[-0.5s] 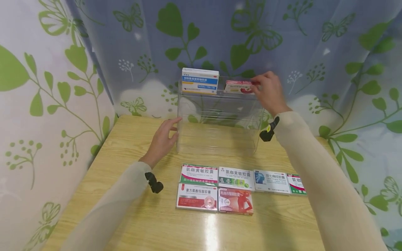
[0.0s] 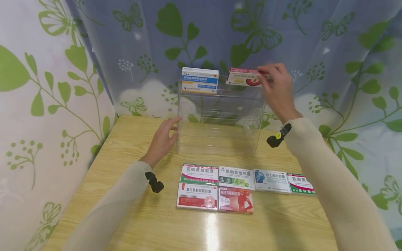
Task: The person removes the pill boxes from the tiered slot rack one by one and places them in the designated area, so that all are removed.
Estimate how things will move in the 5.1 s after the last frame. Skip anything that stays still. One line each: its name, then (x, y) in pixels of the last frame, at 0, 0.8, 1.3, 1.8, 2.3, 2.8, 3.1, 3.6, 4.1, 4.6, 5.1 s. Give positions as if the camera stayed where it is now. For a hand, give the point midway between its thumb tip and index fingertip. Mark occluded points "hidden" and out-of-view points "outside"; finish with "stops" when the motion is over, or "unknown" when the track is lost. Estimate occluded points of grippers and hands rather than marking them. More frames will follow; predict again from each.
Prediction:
white pill box with red swirl: (244, 77) (263, 156) (275, 194) (271, 204) stops
right hand: (255, 75) (271, 150) (282, 183) (276, 190) (276, 190) (279, 179) (276, 158) (254, 116) (235, 88) (212, 78) (215, 76)

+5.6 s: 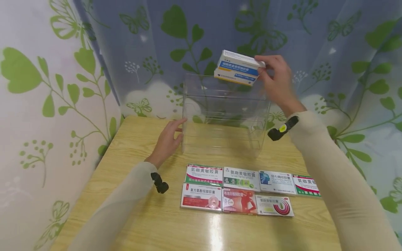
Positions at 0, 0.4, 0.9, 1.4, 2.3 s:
white pill box with blue and orange stripes: (239, 68) (278, 105) (317, 162) (322, 207) (315, 213)
right hand: (254, 66) (294, 99) (329, 150) (327, 190) (323, 196)

